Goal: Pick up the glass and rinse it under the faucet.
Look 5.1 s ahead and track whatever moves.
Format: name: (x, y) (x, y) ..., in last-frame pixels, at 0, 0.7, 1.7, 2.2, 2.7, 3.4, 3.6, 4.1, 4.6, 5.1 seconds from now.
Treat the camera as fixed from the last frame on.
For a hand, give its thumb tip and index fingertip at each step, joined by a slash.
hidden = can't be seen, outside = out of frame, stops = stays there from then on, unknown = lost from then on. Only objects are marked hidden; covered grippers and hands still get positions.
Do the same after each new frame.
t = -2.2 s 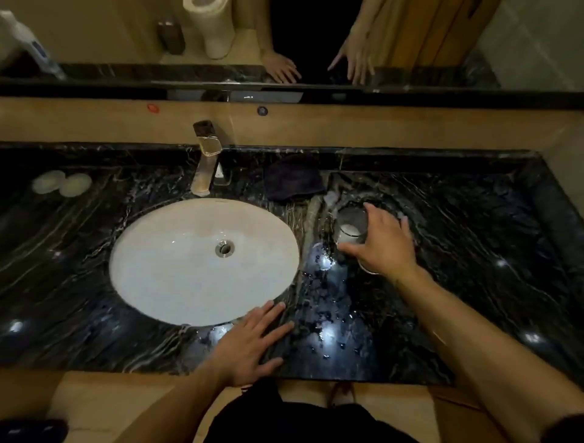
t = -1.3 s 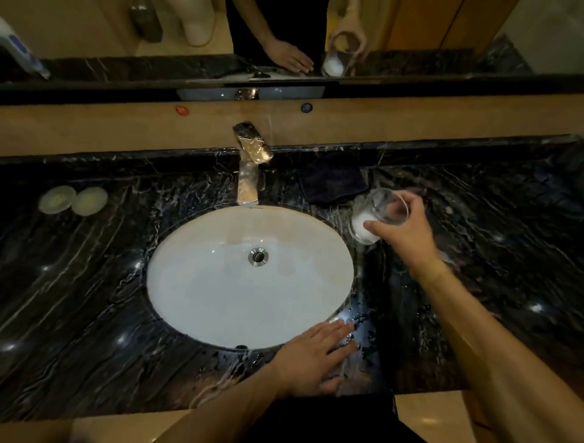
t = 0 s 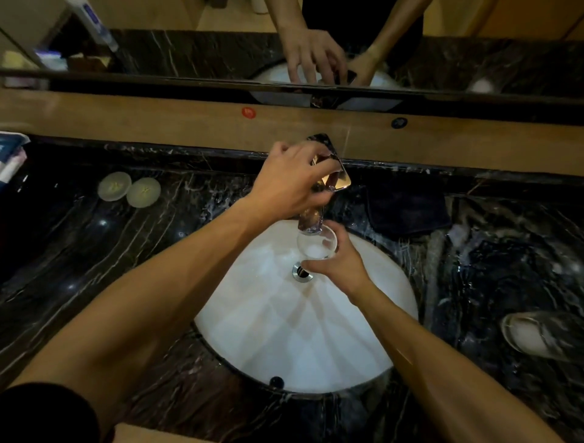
clear drinking glass: (317, 246) (315, 247) (316, 255) (311, 266) (318, 267) (331, 270) (319, 267) (308, 253) (303, 250) (312, 265)
left hand: (327, 191)/(331, 165) (332, 180)/(333, 159) (189, 301)/(162, 279) stops
right hand: (301, 264)/(319, 224) (298, 263)/(317, 223) (301, 271)/(319, 234) (296, 266)/(315, 241) (309, 283)/(322, 249) (323, 291)/(330, 258) (306, 283)/(317, 249) (295, 268)/(312, 232) (290, 262)/(308, 230) (299, 272)/(313, 242)

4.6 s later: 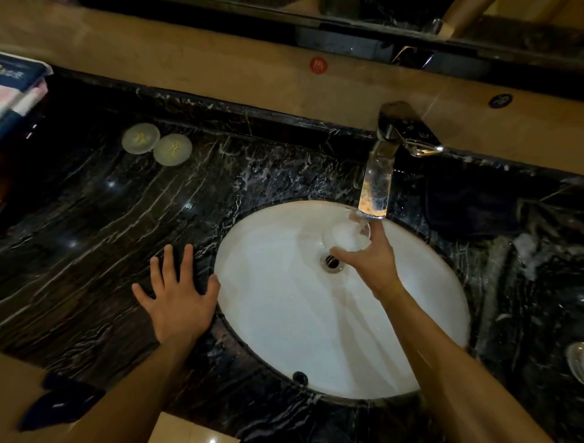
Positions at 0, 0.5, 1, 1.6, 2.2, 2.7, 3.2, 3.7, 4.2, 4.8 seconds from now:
clear drinking glass: (347, 237) (355, 255) (349, 229) (352, 274) (348, 276) (357, 244) (358, 233) (347, 249) (369, 229) (358, 229)
right hand: (332, 248)/(356, 216) (340, 261)/(358, 230) (335, 240)/(360, 214) (347, 269)/(352, 247) (344, 256)/(339, 261) (343, 259)/(361, 222) (339, 245)/(362, 212) (341, 258)/(350, 230) (351, 246)/(377, 210) (340, 244)/(364, 211)

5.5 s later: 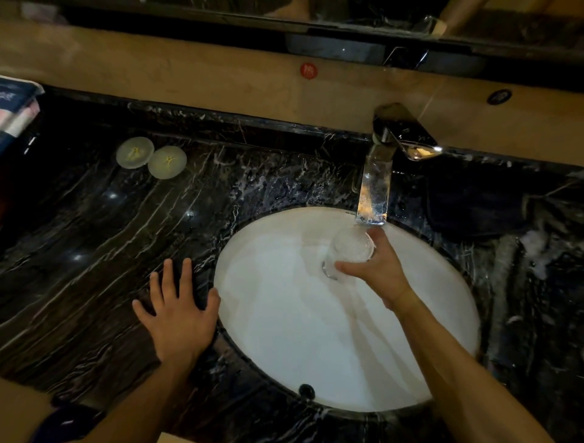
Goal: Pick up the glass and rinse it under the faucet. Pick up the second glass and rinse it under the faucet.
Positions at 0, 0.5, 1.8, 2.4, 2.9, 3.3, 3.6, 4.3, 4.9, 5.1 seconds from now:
clear drinking glass: (349, 253) (360, 257) (392, 291) (438, 304) (474, 328) (574, 336) outside outside outside outside
left hand: (212, 289)/(185, 262) (212, 289)/(184, 262) (257, 276)/(244, 251) (408, 201)/(441, 139) (419, 235)/(439, 170) outside outside outside outside outside
right hand: (333, 266)/(355, 230) (347, 261)/(365, 234) (377, 305)/(406, 264) (423, 321)/(458, 277) (461, 351)/(503, 306) (569, 351)/outside outside outside outside outside

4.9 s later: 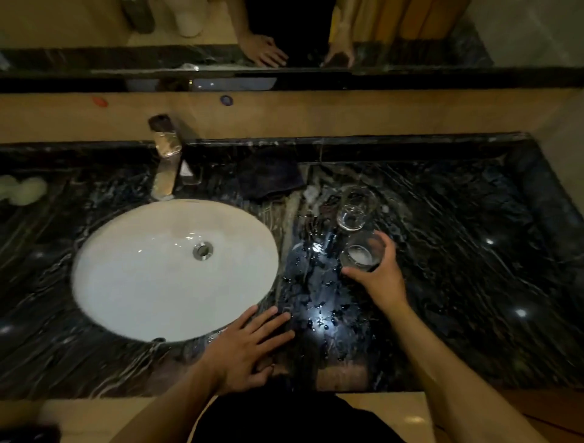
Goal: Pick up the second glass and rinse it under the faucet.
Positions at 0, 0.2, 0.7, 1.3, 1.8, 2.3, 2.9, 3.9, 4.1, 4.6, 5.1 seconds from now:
clear drinking glass: (362, 253) (362, 253) (302, 270) (182, 244) (166, 210) (173, 210) (180, 225) (186, 222) (184, 234) (180, 217) (190, 241)
chrome faucet lever handle: (165, 137) (165, 137) (165, 137) (165, 137) (175, 140) (174, 136) (178, 132) stops
left hand: (270, 373)/(292, 332) (268, 373)/(291, 331) (251, 345)/(268, 326) (139, 183)/(144, 156) (162, 148)/(167, 128) (153, 138)/(160, 129) (72, 257)/(74, 242) (71, 268)/(63, 243) stops
right hand: (339, 272)/(371, 234) (340, 269)/(371, 236) (287, 285)/(307, 250) (162, 260)/(187, 224) (148, 226)/(172, 198) (154, 225)/(179, 197) (162, 241)/(185, 209) (174, 236)/(194, 207) (167, 241)/(192, 215) (172, 232)/(188, 206) (171, 237)/(195, 228)

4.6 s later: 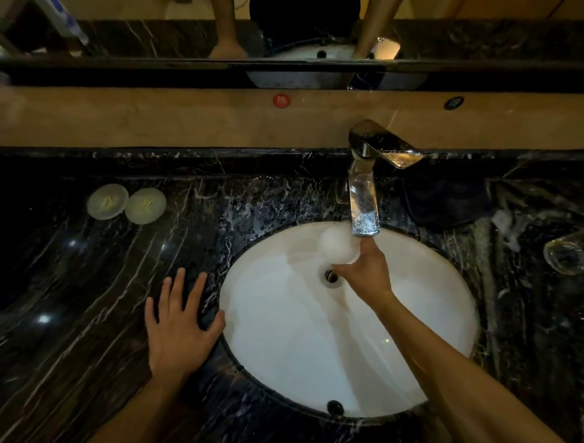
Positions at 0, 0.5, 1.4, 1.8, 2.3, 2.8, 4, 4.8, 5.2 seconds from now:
clear drinking glass: (339, 246) (359, 279) (348, 287) (349, 249) (345, 265) (363, 240) (359, 261) (363, 244) (354, 283)
right hand: (332, 265)/(348, 233) (347, 277)/(355, 260) (335, 296)/(348, 268) (334, 266)/(358, 228) (332, 282)/(349, 242) (346, 255)/(373, 220) (343, 268)/(366, 237) (343, 257)/(376, 223) (348, 274)/(350, 261)

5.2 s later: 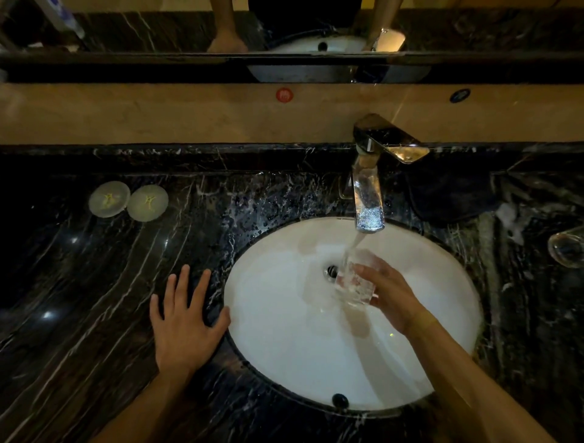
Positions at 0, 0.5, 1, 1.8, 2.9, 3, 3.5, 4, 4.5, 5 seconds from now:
clear drinking glass: (358, 278) (355, 295) (354, 248) (361, 260) (354, 268) (344, 267) (355, 243) (359, 267) (356, 260) (374, 247)
right hand: (352, 270)/(353, 256) (358, 271)/(340, 281) (335, 257)/(355, 230) (344, 263)/(359, 230) (343, 280)/(355, 243) (334, 280)/(343, 244) (337, 254)/(362, 225) (353, 257)/(356, 235) (362, 236)/(344, 248) (384, 235)/(356, 247)

